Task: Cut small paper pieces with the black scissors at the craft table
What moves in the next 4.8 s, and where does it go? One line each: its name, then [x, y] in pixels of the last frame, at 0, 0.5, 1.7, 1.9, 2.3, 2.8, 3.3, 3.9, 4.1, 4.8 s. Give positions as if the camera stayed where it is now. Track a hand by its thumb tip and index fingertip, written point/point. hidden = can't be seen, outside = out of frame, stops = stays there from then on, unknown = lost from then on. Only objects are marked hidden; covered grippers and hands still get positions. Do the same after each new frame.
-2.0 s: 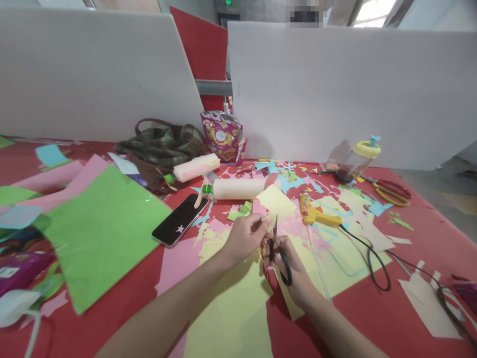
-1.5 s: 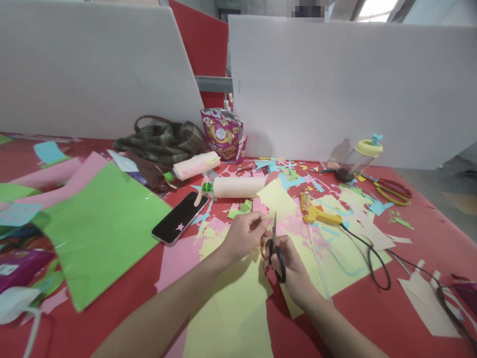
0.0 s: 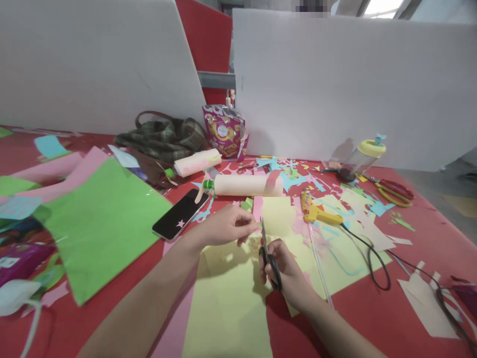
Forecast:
black scissors: [267, 255] [261, 260] [287, 241] [286, 241] [279, 247] [278, 248] [275, 251] [277, 247] [276, 247] [274, 251]
pale yellow paper piece: [277, 216] [264, 229] [267, 246] [266, 248] [265, 251] [262, 254] stops
left hand: [258, 228]/[246, 242] [244, 234]/[233, 246] [263, 243]/[258, 255] [262, 246]/[256, 261] [264, 251]/[257, 272] [261, 255]/[251, 275] [260, 257]/[249, 272] [261, 254]/[254, 273] [260, 254]/[254, 275] [258, 261]/[247, 273]
right hand: [266, 263]/[272, 259] [256, 272]/[267, 263] [273, 250]/[287, 242] [273, 250]/[287, 242] [267, 255]/[282, 246] [264, 259]/[279, 248] [262, 262]/[277, 248] [262, 257]/[278, 246] [262, 257]/[279, 247] [260, 265]/[274, 250]

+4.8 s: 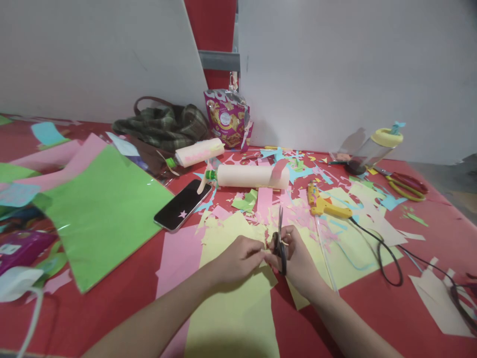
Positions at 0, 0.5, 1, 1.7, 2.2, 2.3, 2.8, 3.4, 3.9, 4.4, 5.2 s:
pale yellow paper piece: [266, 248] [268, 246] [270, 247] [262, 199] [265, 191] [264, 191] [263, 196] [274, 206] [275, 211] [275, 211] [278, 208]
left hand: [264, 254]/[253, 266] [264, 250]/[252, 264] [268, 250]/[256, 266] [263, 202]/[253, 219] [267, 196]/[256, 213] [266, 196]/[254, 213] [264, 197]/[252, 214] [270, 206]/[257, 221] [273, 211]/[263, 226] stops
right hand: [266, 258]/[281, 242] [269, 251]/[285, 240] [269, 252]/[286, 240] [286, 247]/[285, 239] [281, 245]/[285, 238] [280, 248]/[286, 239] [279, 254]/[283, 242] [300, 274]/[277, 243] [300, 266]/[278, 245] [300, 263]/[280, 245] [295, 254]/[282, 245]

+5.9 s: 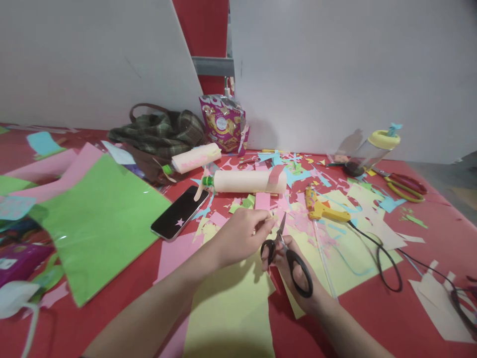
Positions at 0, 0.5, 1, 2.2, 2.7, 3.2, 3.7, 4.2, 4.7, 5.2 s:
left hand: [275, 220]/[259, 236] [272, 221]/[259, 236] [267, 222]/[254, 236] [274, 224]/[262, 241] [277, 224]/[266, 241] [281, 222]/[272, 240] stops
right hand: [297, 265]/[279, 255] [294, 267]/[279, 258] [289, 269]/[280, 259] [290, 268]/[281, 258] [291, 265]/[283, 257] [293, 260]/[285, 253] [292, 260]/[284, 257] [289, 257]/[283, 256] [285, 256]/[283, 256] [283, 256]/[285, 254]

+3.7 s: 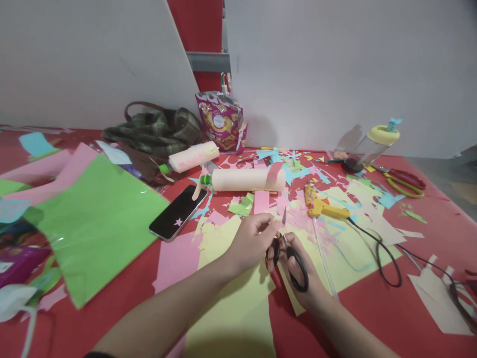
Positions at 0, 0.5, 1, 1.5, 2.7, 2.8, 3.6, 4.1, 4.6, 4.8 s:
black scissors: [285, 249] [284, 249] [283, 250] [282, 250] [295, 240] [297, 239] [289, 241] [278, 252] stops
pale yellow paper piece: [280, 223] [280, 223] [280, 223] [279, 223] [278, 244] [279, 242] [270, 219] stops
left hand: [281, 222]/[273, 242] [281, 223]/[273, 244] [281, 223]/[274, 242] [280, 222]/[272, 242] [274, 242]/[269, 255] [274, 238]/[267, 251] [269, 222]/[258, 235] [267, 220]/[259, 235] [268, 223]/[257, 237] [268, 224]/[256, 236]
right hand: [292, 258]/[283, 255] [288, 255]/[282, 255] [284, 255]/[283, 254] [282, 254]/[284, 252] [279, 251]/[293, 241] [281, 248]/[295, 239] [280, 253]/[288, 244] [290, 272]/[277, 256] stops

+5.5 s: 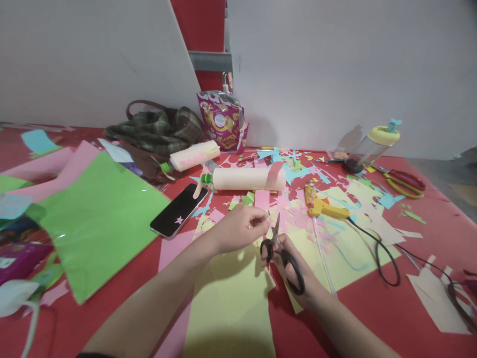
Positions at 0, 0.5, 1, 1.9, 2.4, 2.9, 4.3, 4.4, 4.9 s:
pale yellow paper piece: [273, 218] [270, 218] [269, 219] [268, 218] [268, 218] [271, 218] [282, 222] stops
left hand: [269, 222]/[256, 235] [266, 224]/[253, 233] [264, 224]/[251, 232] [264, 224]/[249, 231] [265, 225]/[251, 233] [272, 224]/[258, 238] [282, 223]/[276, 242] stops
right hand: [291, 267]/[279, 256] [289, 265]/[279, 259] [288, 265]/[278, 260] [283, 266]/[277, 261] [283, 264]/[278, 258] [286, 262]/[279, 257] [291, 253]/[281, 252] stops

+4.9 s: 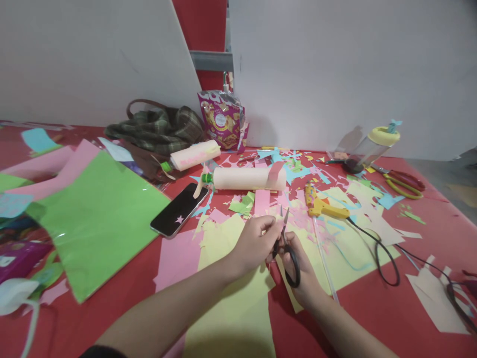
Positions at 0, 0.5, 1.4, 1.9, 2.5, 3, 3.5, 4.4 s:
black scissors: [285, 248] [285, 249] [284, 249] [287, 244] [300, 238] [294, 241] [298, 239] [276, 252]
pale yellow paper piece: [282, 222] [282, 223] [282, 224] [281, 225] [283, 241] [276, 244] [280, 242] [272, 215]
left hand: [282, 221]/[276, 244] [285, 224]/[278, 244] [283, 225]/[272, 244] [282, 224]/[270, 241] [282, 248]/[269, 257] [271, 242]/[262, 251] [279, 245]/[268, 252] [264, 213]/[257, 229]
right hand: [288, 252]/[282, 252] [288, 251]/[280, 253] [281, 252]/[279, 251] [284, 250]/[290, 246] [284, 245]/[300, 237] [278, 249]/[292, 240] [281, 245]/[296, 240] [285, 271]/[277, 256]

